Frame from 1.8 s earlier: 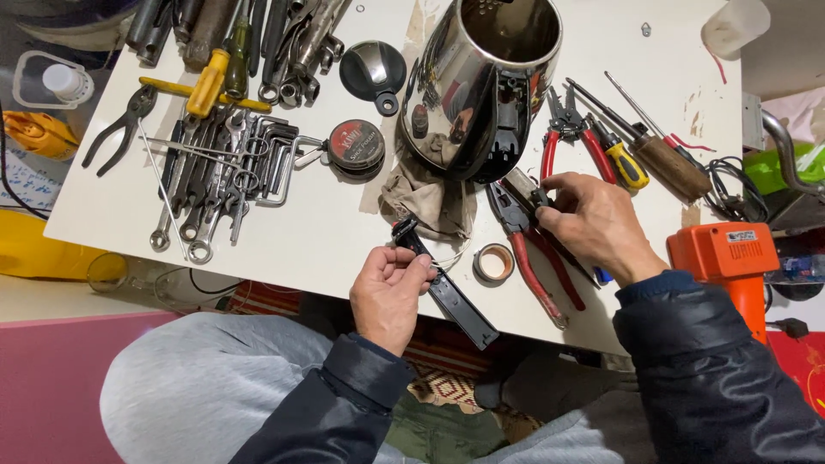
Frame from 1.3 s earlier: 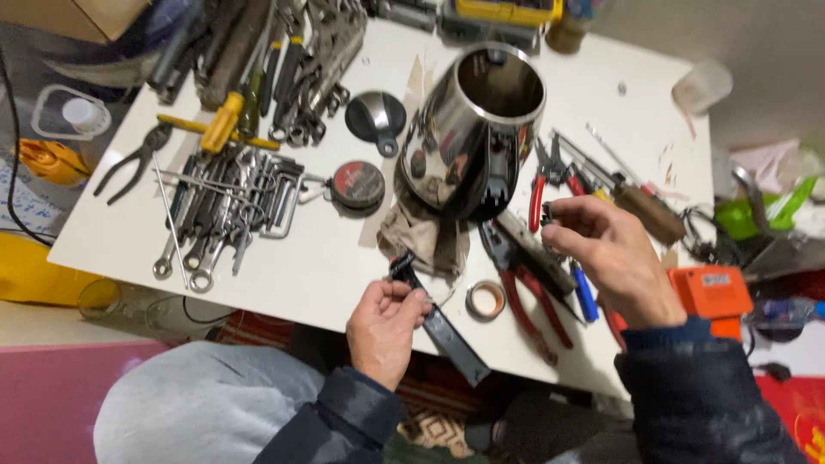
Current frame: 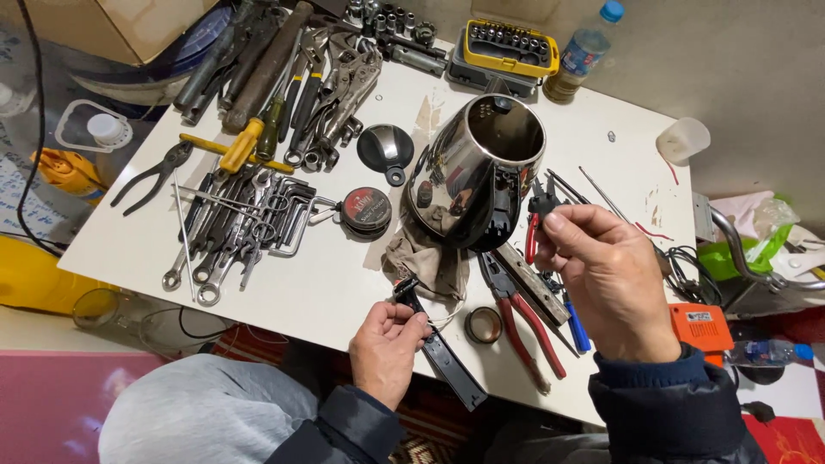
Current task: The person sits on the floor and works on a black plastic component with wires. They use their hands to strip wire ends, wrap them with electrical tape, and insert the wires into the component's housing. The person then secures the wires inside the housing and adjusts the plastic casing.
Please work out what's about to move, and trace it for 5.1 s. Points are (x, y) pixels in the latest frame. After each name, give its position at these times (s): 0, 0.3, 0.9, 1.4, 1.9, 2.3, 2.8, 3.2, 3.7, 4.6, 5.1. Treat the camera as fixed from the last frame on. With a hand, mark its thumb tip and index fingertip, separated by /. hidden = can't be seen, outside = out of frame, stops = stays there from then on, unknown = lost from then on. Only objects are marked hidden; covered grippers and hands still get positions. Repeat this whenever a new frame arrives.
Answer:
small black plastic switch part: (544, 206) (535, 195) (514, 197) (510, 203) (510, 208) (514, 199) (530, 190) (549, 207) (546, 263) stops
right hand: (558, 220)/(550, 218) (547, 210)/(541, 208) (522, 212)/(521, 212) (517, 220)/(518, 216) (516, 230)/(516, 214) (519, 217)/(522, 207) (532, 210)/(534, 207) (561, 226)/(558, 229) (561, 253)/(561, 244) (557, 277)/(564, 256) (550, 279)/(552, 252)

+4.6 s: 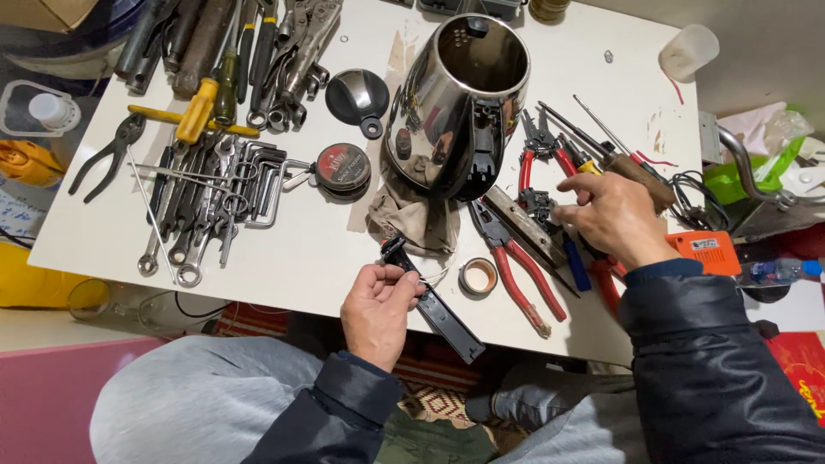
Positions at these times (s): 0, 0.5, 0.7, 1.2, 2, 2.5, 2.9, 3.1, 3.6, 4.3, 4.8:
small black plastic switch part: (540, 206) (547, 203) (549, 202) (545, 204) (545, 204) (545, 204) (554, 198) (554, 201) (559, 200) (546, 203) (546, 203)
right hand: (555, 218)/(561, 195) (548, 221)/(549, 192) (545, 219)/(550, 193) (565, 205)/(569, 190) (642, 194)/(635, 168) (559, 226)/(557, 203) (571, 209)/(565, 212) (558, 227)/(557, 212) (579, 211)/(571, 205) (484, 282)/(476, 268) (480, 292)/(476, 281)

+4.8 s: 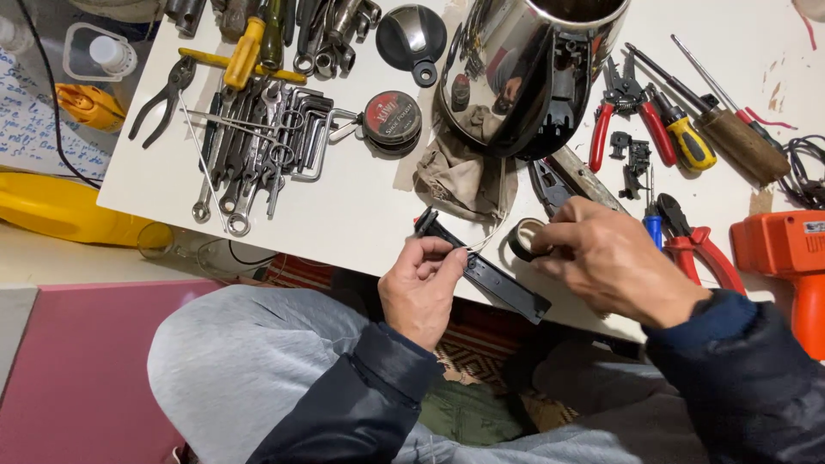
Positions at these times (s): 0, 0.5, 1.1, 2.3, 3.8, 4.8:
black plastic kettle handle cover with wires: (482, 269) (480, 270) (465, 300) stops
roll of black electrical tape: (527, 240) (538, 249) (515, 285) (534, 327) (511, 321) (522, 330)
left hand: (461, 258)/(451, 253) (466, 279)/(462, 270) (496, 311)/(487, 267) (485, 331)/(492, 319) (480, 317)/(482, 310) (486, 337)/(476, 289)
right hand: (540, 266)/(537, 254) (553, 280)/(558, 273) (534, 327)/(534, 316) (524, 353)/(518, 309) (506, 334)/(495, 315) (507, 353)/(500, 312)

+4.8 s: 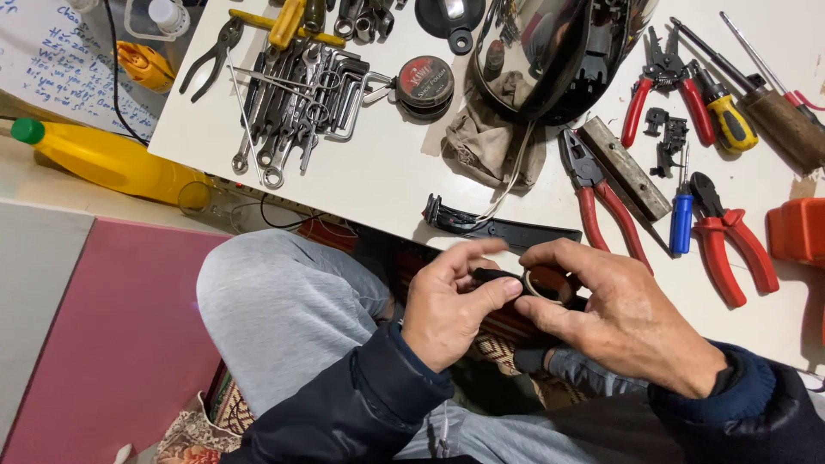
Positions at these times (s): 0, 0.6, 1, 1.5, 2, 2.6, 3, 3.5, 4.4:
roll of black electrical tape: (548, 286) (555, 292) (555, 291) (583, 331) (660, 339) (647, 197) (665, 205) stops
short strip of black tape: hidden hidden hidden hidden (584, 239) (538, 295) (504, 317) (502, 321) (495, 265)
left hand: (511, 292)/(504, 249) (511, 293)/(516, 282) (515, 288)/(514, 283) (535, 305)/(540, 303) (498, 201)/(510, 188) (521, 310)/(532, 291) (511, 329)/(528, 309) (510, 332)/(493, 302) (435, 239)/(444, 177)
right hand: (531, 308)/(527, 272) (529, 309)/(529, 283) (529, 307)/(539, 275) (550, 336)/(574, 302) (579, 353)/(598, 332) (631, 209)/(649, 184) (520, 331)/(511, 270) (517, 325)/(489, 301) (506, 269)/(499, 259)

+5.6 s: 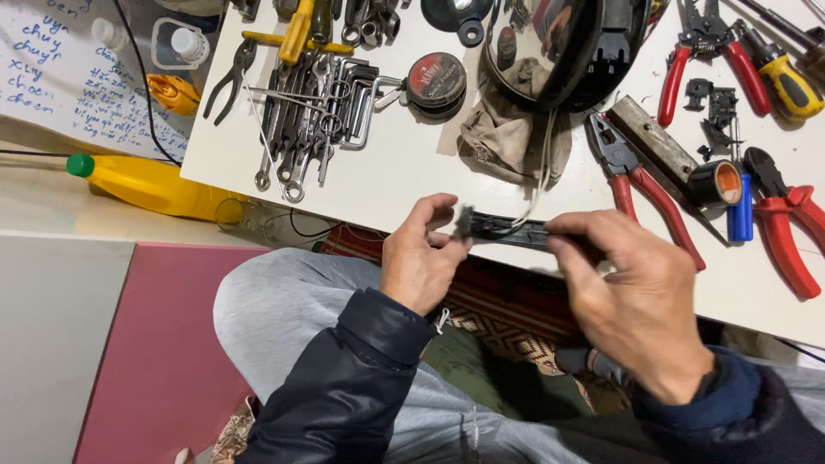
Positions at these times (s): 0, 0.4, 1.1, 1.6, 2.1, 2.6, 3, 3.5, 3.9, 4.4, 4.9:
black plastic kettle handle cover with wires: (526, 233) (517, 231) (544, 281) (562, 279) (567, 279) (569, 278) (566, 275) (542, 271) (551, 260) (564, 248) (562, 247)
short strip of black tape: (547, 233) (542, 241) (537, 251) (552, 239) (554, 235) (564, 230) (567, 231) (557, 221) stops
left hand: (468, 242)/(455, 201) (480, 252)/(476, 210) (497, 251)/(505, 219) (502, 244)/(508, 221) (502, 244)/(506, 217) (493, 253)/(505, 214) (496, 251)/(509, 216) (498, 254)/(508, 219) (509, 258)/(512, 226) (514, 271)/(521, 236) (512, 268)/(520, 231)
right hand: (559, 247)/(550, 228) (526, 245)/(534, 234) (553, 270)/(550, 270) (578, 244)/(572, 243) (580, 249)/(565, 228) (588, 235)/(580, 218) (591, 219)/(590, 209) (561, 301)/(552, 273) (550, 277)/(548, 248) (539, 266)/(534, 250) (542, 274)/(526, 245)

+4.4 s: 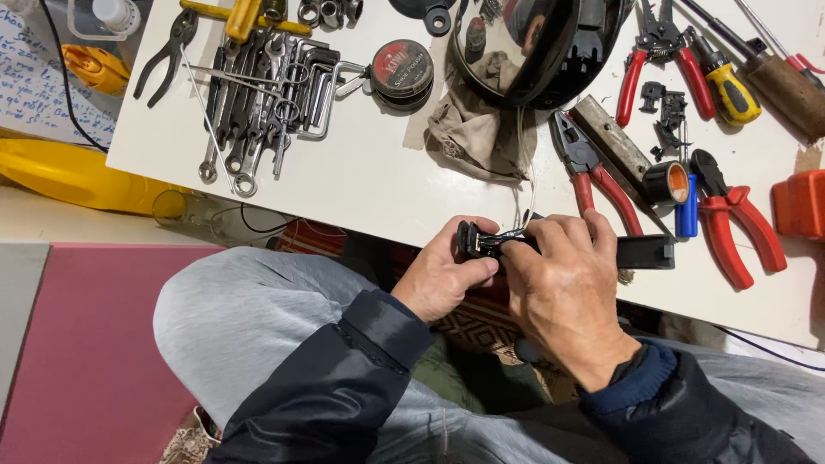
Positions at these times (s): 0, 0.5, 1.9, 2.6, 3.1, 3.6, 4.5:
left hand: (489, 269)/(495, 232) (487, 265)/(495, 227) (501, 268)/(503, 233) (495, 258)/(498, 223) (498, 239)/(492, 203) (497, 241)/(493, 199) (496, 242)/(495, 209)
right hand: (515, 264)/(510, 249) (518, 272)/(502, 243) (509, 248)/(518, 253) (508, 254)/(509, 241) (521, 247)/(502, 230) (511, 248)/(500, 223) (522, 236)/(500, 230)

